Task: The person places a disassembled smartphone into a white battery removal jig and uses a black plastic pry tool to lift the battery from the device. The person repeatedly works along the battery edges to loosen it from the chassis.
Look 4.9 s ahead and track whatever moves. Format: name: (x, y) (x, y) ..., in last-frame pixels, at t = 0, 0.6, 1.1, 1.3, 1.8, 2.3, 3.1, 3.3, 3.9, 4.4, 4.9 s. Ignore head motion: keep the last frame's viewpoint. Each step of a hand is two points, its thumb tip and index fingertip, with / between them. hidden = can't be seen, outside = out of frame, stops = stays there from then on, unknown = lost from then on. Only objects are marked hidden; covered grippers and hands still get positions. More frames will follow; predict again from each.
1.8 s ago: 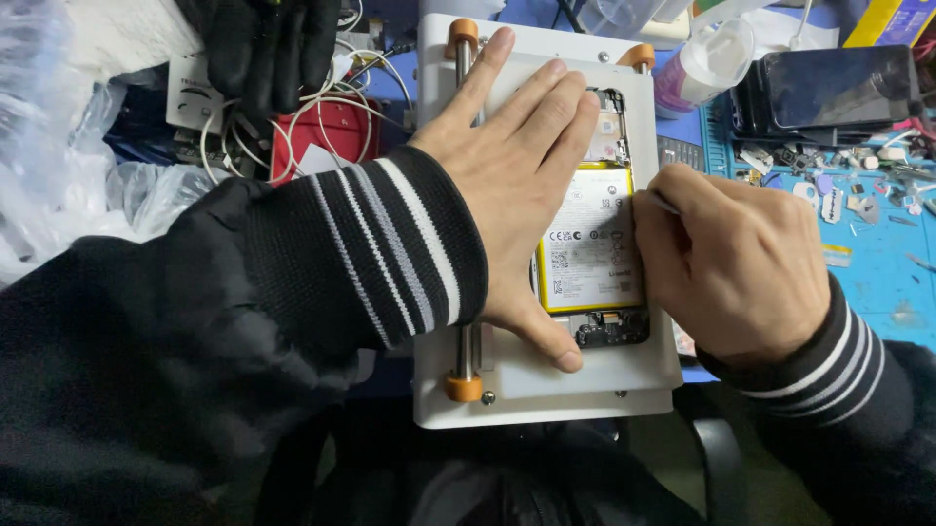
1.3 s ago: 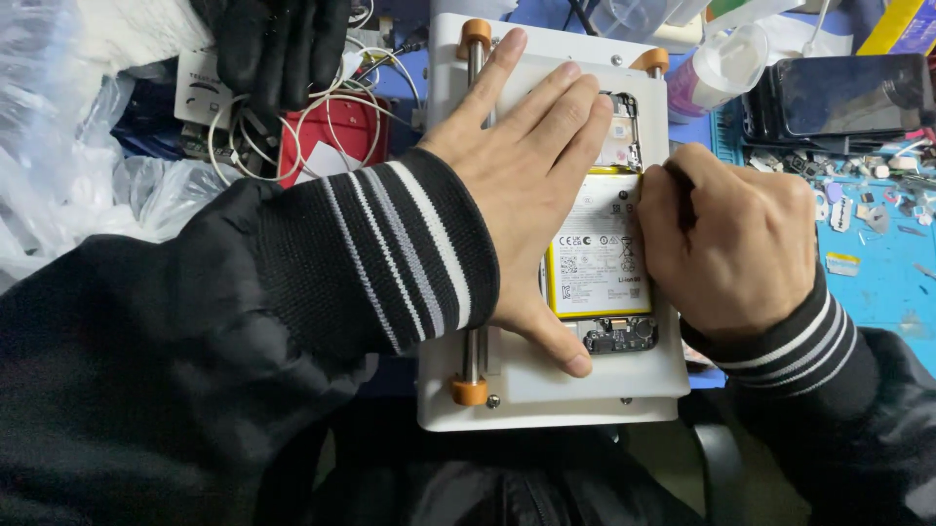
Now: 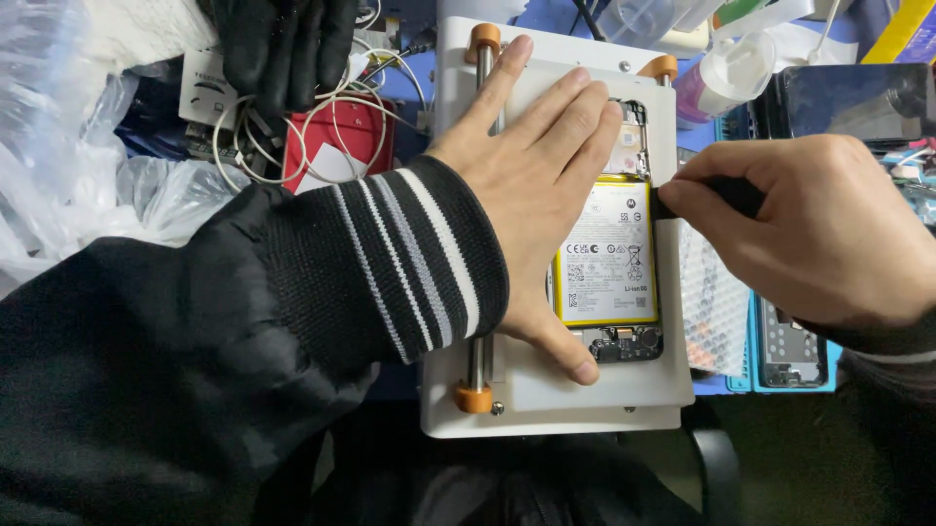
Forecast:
black plastic pry tool: (717, 197) (724, 201) (717, 186) (722, 192) (729, 220) (733, 262) (730, 263) (731, 242) (735, 274) (719, 260) (722, 242)
left hand: (590, 383)/(608, 100) (592, 385)/(612, 104) (593, 389)/(611, 99) (593, 387)/(612, 99) (590, 389)/(612, 100) (596, 387)/(615, 102) (586, 388)/(616, 105) (589, 387)/(619, 103) (590, 392)/(623, 102) (584, 374)/(627, 84) (557, 355)/(638, 96)
right hand: (689, 193)/(688, 192) (684, 206)/(684, 220) (680, 198)/(680, 210) (678, 205)/(679, 229) (681, 229)/(673, 256) (688, 266)/(679, 297) (686, 264)/(682, 279) (685, 259)/(690, 296) (687, 283)/(682, 314) (682, 262)/(674, 272) (716, 274)/(736, 248)

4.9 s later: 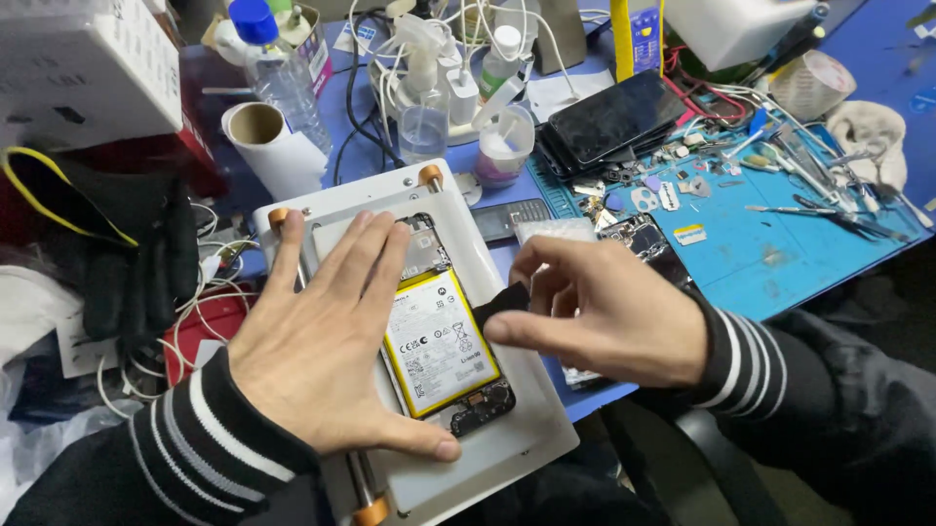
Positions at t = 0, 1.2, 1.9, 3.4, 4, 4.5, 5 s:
left hand: (448, 452)/(388, 229) (459, 459)/(388, 229) (466, 457)/(379, 235) (470, 466)/(378, 236) (468, 466)/(380, 236) (464, 458)/(385, 235) (458, 446)/(392, 219)
right hand: (503, 337)/(521, 303) (480, 320)/(487, 324) (475, 326)/(483, 334) (476, 322)/(491, 338) (474, 316)/(495, 336) (474, 320)/(492, 336) (489, 332)/(518, 328)

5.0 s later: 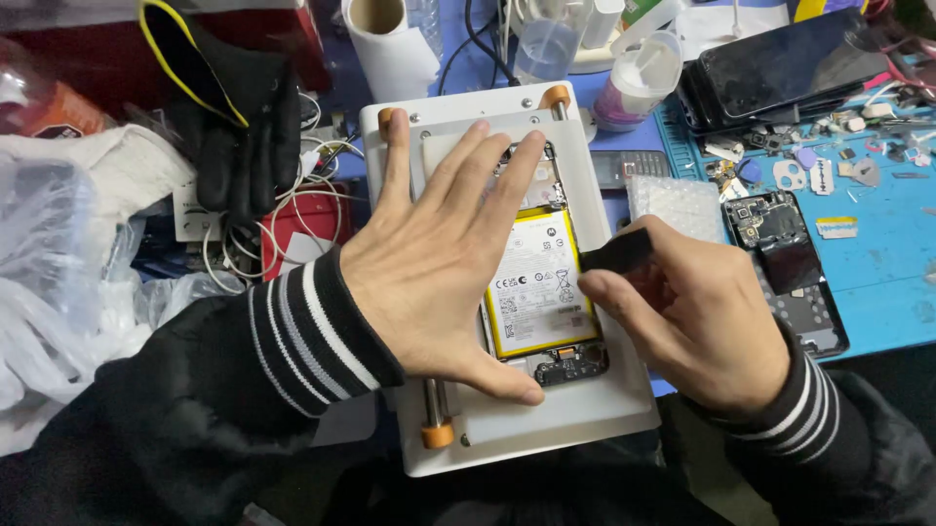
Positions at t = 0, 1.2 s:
black plastic pry tool: (616, 254) outside
opened smartphone with yellow-edged battery: (531, 269) (915, 215)
left hand: (533, 396)/(523, 137) (535, 402)/(506, 226)
right hand: (595, 288)/(629, 291) outside

